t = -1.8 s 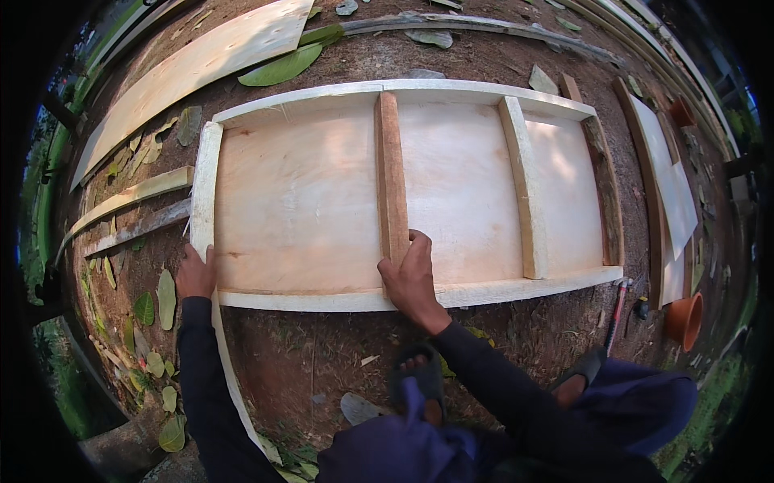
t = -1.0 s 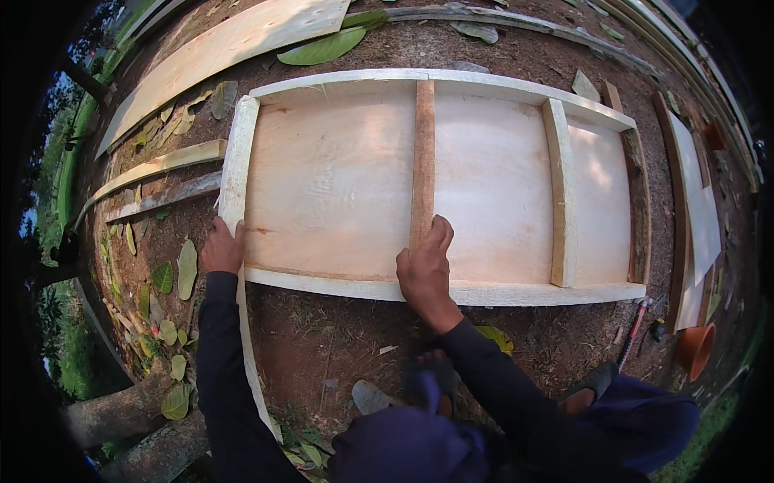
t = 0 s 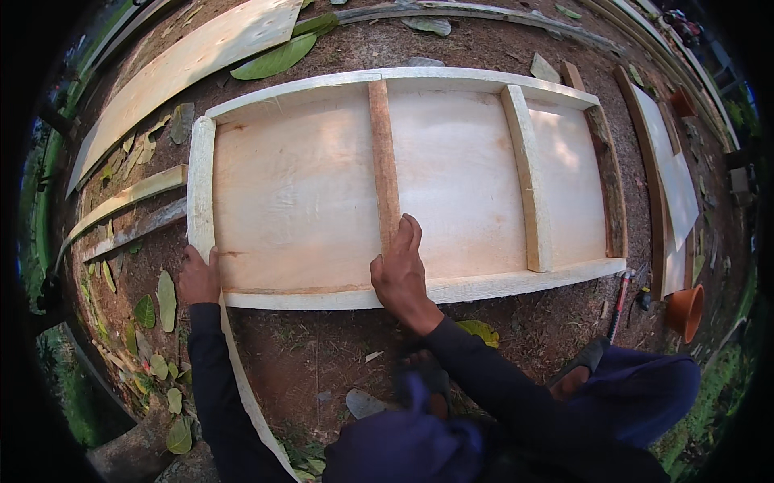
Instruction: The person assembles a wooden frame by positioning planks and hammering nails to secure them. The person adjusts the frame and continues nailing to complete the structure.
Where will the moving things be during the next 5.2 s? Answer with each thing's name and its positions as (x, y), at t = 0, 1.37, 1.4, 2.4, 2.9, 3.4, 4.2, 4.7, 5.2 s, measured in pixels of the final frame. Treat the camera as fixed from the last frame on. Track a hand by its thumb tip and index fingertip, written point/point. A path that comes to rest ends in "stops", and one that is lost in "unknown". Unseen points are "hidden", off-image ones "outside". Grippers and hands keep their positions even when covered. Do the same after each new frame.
short reddish-brown plank: (385, 171) (375, 175) (374, 175) (374, 188) stops
right hand: (387, 256)/(407, 218) (374, 255)/(401, 211) (373, 254)/(399, 211) (384, 232)/(392, 202) (424, 249)/(424, 244) (439, 303)/(443, 283) stops

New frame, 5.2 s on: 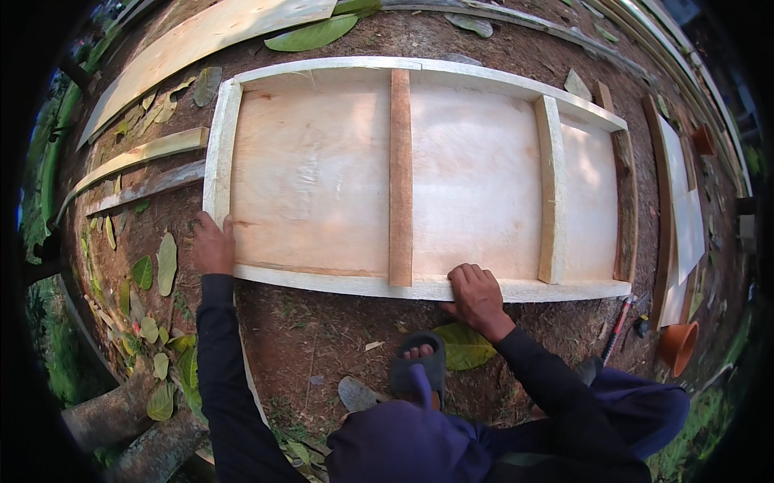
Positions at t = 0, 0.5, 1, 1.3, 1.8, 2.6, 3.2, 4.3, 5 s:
short pale plank: (553, 186) (553, 186) (553, 186) (553, 186) (553, 186) (553, 186) (548, 184) (534, 181) (538, 183)
right hand: (444, 302)/(454, 281) (446, 303)/(455, 281) (446, 304)/(454, 280) (436, 300)/(448, 273) (377, 235)/(390, 205) (365, 228)/(384, 201) (539, 222)/(560, 194) (529, 220)/(543, 193) (524, 222)/(550, 196)

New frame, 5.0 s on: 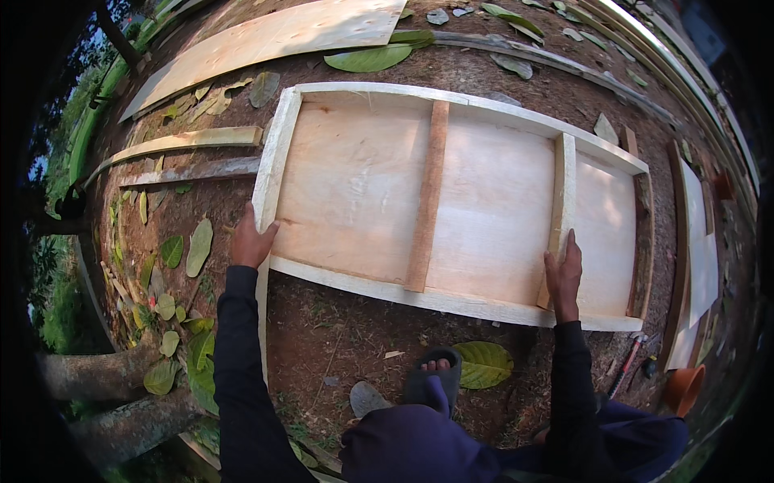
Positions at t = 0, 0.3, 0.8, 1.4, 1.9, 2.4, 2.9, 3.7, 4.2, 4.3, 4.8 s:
long pale plank: (260, 242) (260, 238) (250, 239) (252, 241) (249, 239) (247, 236) (198, 232) (242, 230) stops
left hand: (275, 224)/(245, 203) (270, 230)/(244, 203) (259, 226)/(236, 197) (260, 227)/(238, 199) (256, 227)/(234, 201) (254, 224)/(237, 197) (191, 231)/(180, 216) (397, 143)/(389, 120) (296, 135)/(294, 112) (320, 159)/(312, 130) (476, 195)/(481, 159)
right hand: (547, 254)/(572, 231) (551, 257)/(576, 239) (537, 266)/(563, 253) (550, 270)/(573, 255) (545, 268)/(568, 252) (557, 257)/(566, 255) (611, 258)/(615, 255) (696, 365)/(702, 365) (651, 361)/(651, 362) (647, 359)/(647, 359) (641, 340)/(637, 345)

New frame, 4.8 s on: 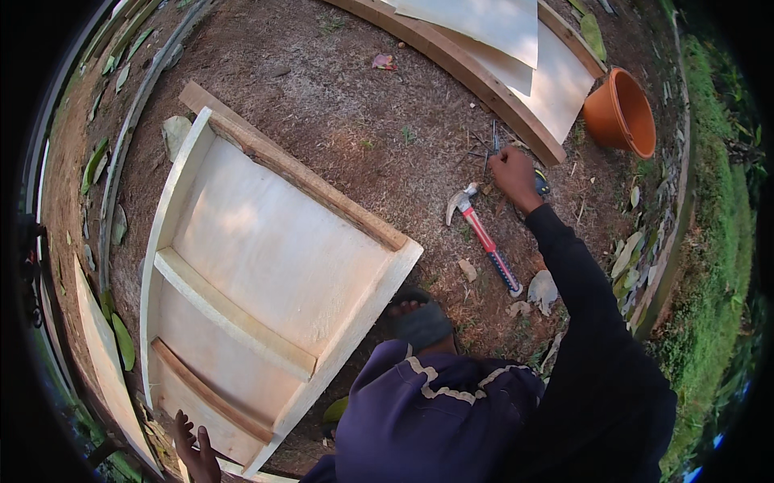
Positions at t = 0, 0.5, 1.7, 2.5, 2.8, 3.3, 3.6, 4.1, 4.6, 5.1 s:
red-handled claw hammer: (486, 240) (486, 240) (486, 240) (497, 224) (532, 244) (694, 362) hidden hidden (119, 173) (125, 184)
steel nails: (495, 142) (498, 141) (280, 282) (216, 291) (188, 381) outside outside (202, 468) (164, 254) (180, 248)
left hand: (199, 433)/(178, 412) (245, 414)/(226, 391) (279, 283)/(285, 276) (223, 283)/(225, 292) (195, 372)/(200, 378) (344, 478)/(346, 471) outside (208, 463)/(210, 456) (170, 247)/(176, 248) (187, 244)/(193, 247)
right hand: (493, 159)/(498, 164) (486, 151)/(497, 156) (296, 284)/(286, 277) (499, 239)/(509, 231) (558, 286)/(573, 279) (714, 363)/(726, 332) unknown

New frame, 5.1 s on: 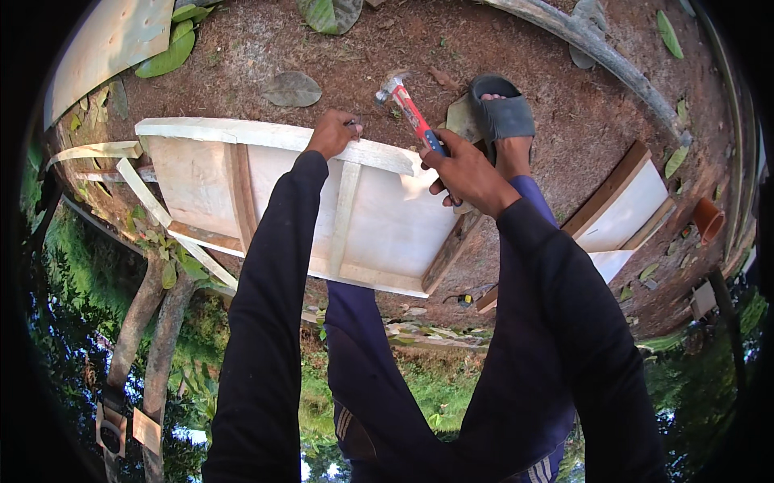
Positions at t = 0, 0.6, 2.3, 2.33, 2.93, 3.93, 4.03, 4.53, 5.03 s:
red-handled claw hammer: (420, 126) (401, 111) (410, 111) (407, 110) (403, 70) (395, 129) (387, 107) (369, 73) (385, 50)
left hand: (360, 127)/(359, 129) (361, 127)/(359, 124) (366, 175)/(354, 172) stops
right hand: (427, 155)/(427, 150) (419, 126)/(422, 134) (436, 127)/(435, 132) (433, 126)/(433, 132) (422, 96)/(425, 105) (415, 143)/(413, 152) (414, 125)/(420, 134) (403, 87)/(413, 93) (410, 81)/(415, 92)

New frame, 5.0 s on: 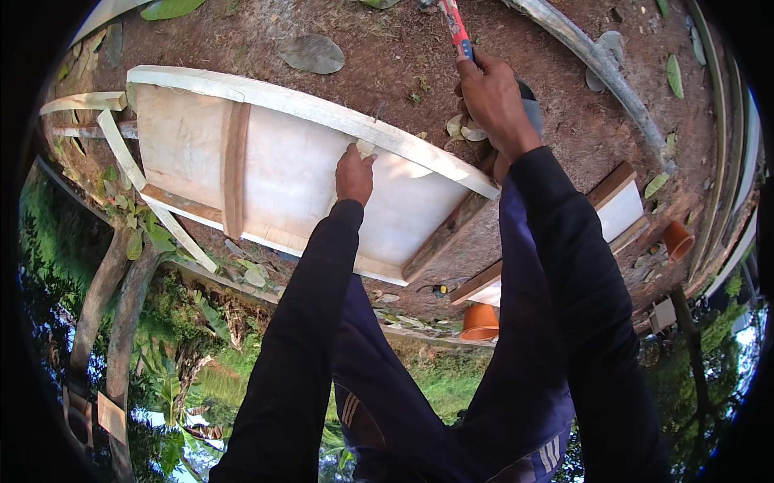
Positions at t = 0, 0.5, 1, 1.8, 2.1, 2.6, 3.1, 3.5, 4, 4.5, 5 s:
red-handled claw hammer: (460, 36) (459, 63) (425, 122) (420, 138) (490, 64) (420, 145) (433, 134) (447, 115) (441, 90) (458, 67) (427, 115)
steel nails: (376, 114) (376, 114) (376, 114) hidden hidden hidden (342, 104) (372, 107) (372, 112) stops
left hand: (373, 157)/(358, 151) (372, 158)/(357, 150) (373, 158)/(358, 150) (374, 156)/(358, 150) (373, 156)/(357, 152) (348, 150)/(347, 148) (347, 106)/(347, 100) (373, 104)/(375, 97) (373, 108)/(364, 93) (364, 105)/(359, 92) (335, 142)/(323, 129)
right hand: (453, 70)/(450, 81) (456, 100)/(454, 102) (438, 130)/(436, 135) (440, 147)/(437, 142) (473, 103)/(463, 100) (433, 160)/(430, 151) (444, 155)/(440, 151) (461, 139)/(453, 140) (458, 114)/(449, 115) (459, 105)/(453, 106) (445, 115)/(444, 116)

